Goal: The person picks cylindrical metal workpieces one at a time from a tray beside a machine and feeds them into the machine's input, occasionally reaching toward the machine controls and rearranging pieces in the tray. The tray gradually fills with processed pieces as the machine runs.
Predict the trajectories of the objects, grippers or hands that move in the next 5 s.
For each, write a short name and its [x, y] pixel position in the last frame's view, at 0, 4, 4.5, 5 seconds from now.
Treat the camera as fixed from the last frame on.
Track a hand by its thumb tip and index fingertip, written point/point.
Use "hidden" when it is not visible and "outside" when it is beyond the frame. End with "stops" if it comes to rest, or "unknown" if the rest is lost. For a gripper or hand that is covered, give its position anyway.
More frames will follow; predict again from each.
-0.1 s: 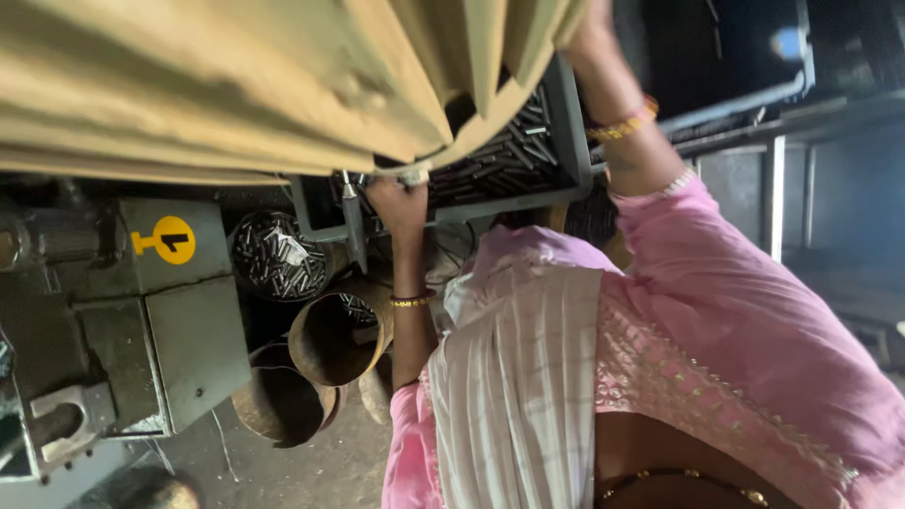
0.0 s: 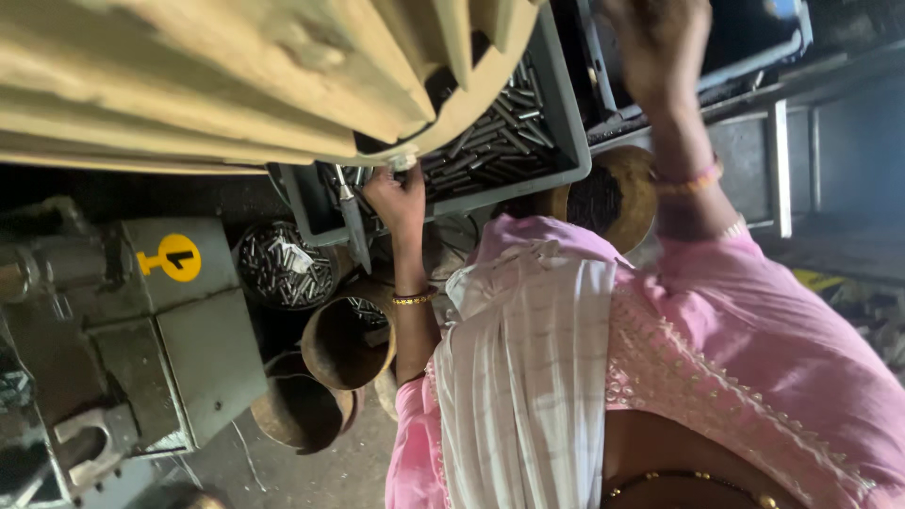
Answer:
left hand: [416, 157]/[401, 148] [420, 129]/[406, 117] unknown

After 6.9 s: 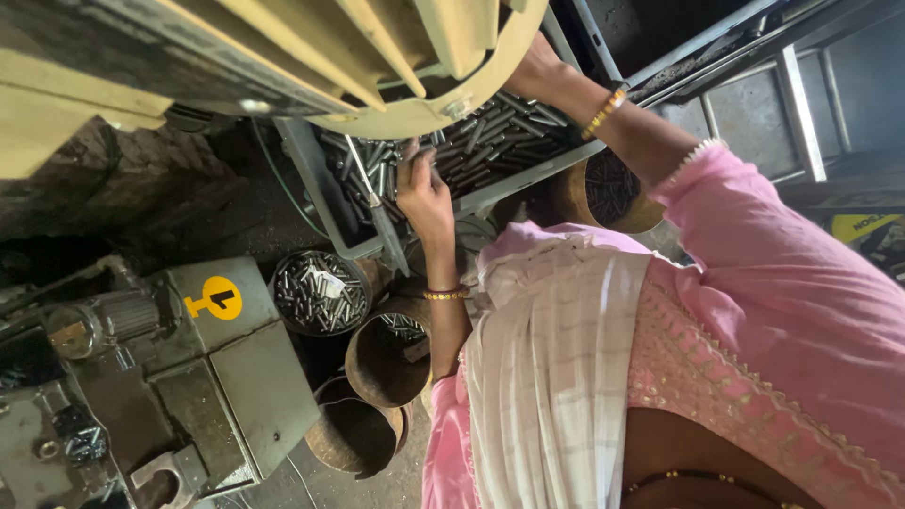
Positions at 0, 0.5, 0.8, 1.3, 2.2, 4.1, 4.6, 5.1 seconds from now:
left hand: [428, 166]/[430, 149] [422, 163]/[424, 149] [424, 160]/[423, 145] [428, 163]/[420, 144] outside [444, 148]/[434, 151] [445, 142]/[440, 141] [451, 151]/[446, 146]
right hand: [467, 64]/[464, 44] [454, 50]/[450, 35] [505, 119]/[499, 102] [522, 154]/[520, 137] outside unknown

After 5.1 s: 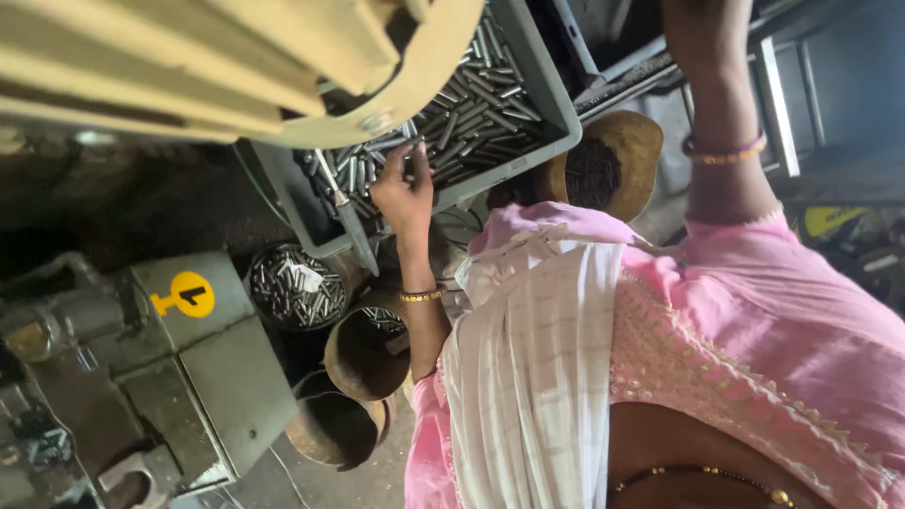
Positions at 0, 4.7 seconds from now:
left hand: [421, 147]/[416, 142] outside

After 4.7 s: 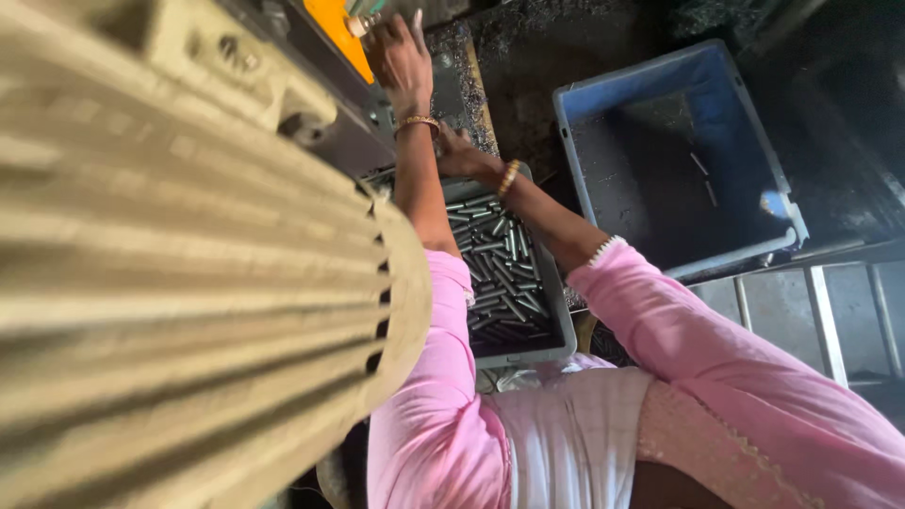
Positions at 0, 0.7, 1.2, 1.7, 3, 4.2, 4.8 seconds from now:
left hand: outside [242, 245]/[203, 241] [227, 203]/[182, 214] [450, 321]/[438, 306] [439, 309]/[428, 307] [447, 130]/[415, 97] [462, 144]/[458, 150]
right hand: [396, 168]/[393, 117] [493, 328]/[502, 313] [490, 325]/[506, 309] [504, 254]/[491, 233] [517, 315]/[518, 303] unknown

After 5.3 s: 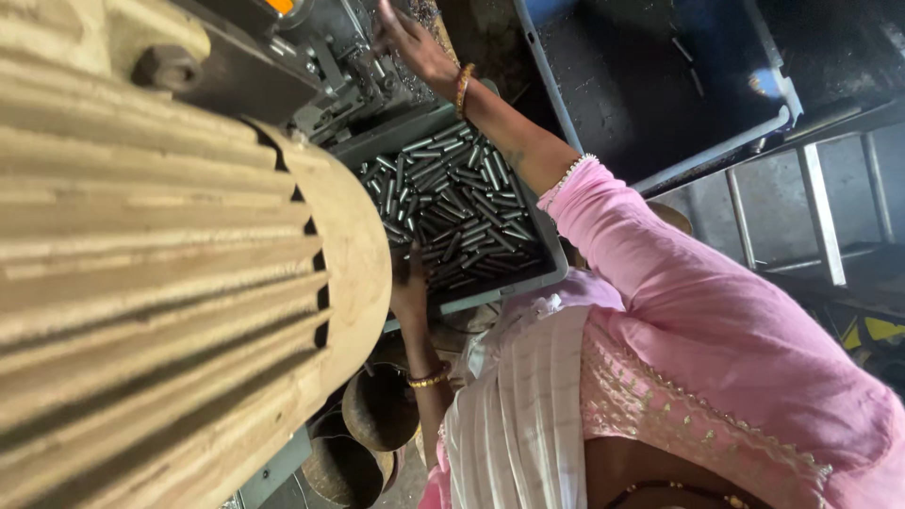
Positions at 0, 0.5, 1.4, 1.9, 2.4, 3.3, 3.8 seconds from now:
metal hand tool with thin shaft and grey handle: [338, 340] [338, 340] [338, 340] [338, 340] [338, 340] [336, 256] [332, 276]
left hand: [413, 247]/[412, 252] [420, 243]/[404, 234] [437, 269]/[432, 270] [437, 278]/[432, 278] [393, 330]/[307, 340] [358, 231]/[335, 230] [365, 278]/[346, 271]
right hand: outside [321, 84]/[317, 67] [373, 136]/[372, 134] [386, 146]/[385, 150] [617, 157]/[613, 167] [596, 234]/[601, 232] [484, 226]/[489, 212]

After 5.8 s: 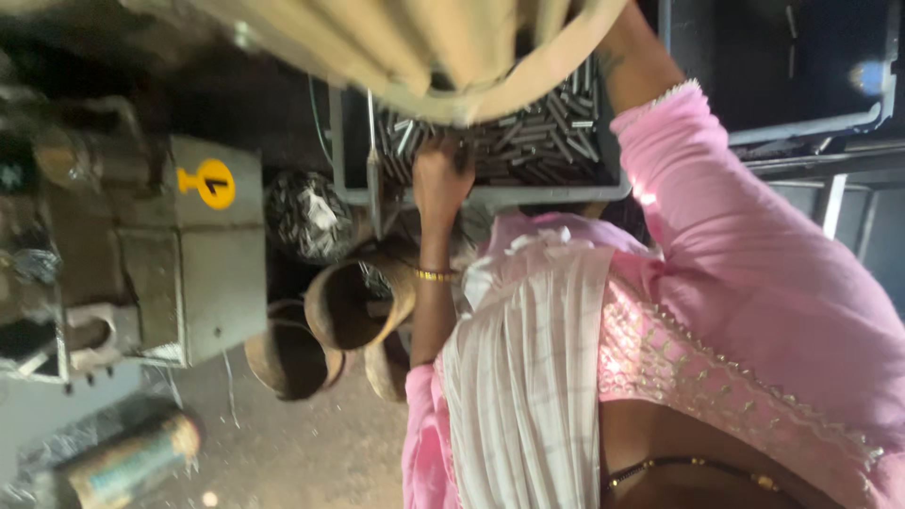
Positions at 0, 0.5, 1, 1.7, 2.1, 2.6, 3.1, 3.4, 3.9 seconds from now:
steel cylindrical pin: hidden [450, 162] [449, 159] outside hidden hidden hidden hidden hidden
left hand: [474, 145]/[459, 140] [468, 146]/[443, 137] [465, 147]/[448, 143] outside outside outside [365, 55]/[340, 26] outside outside

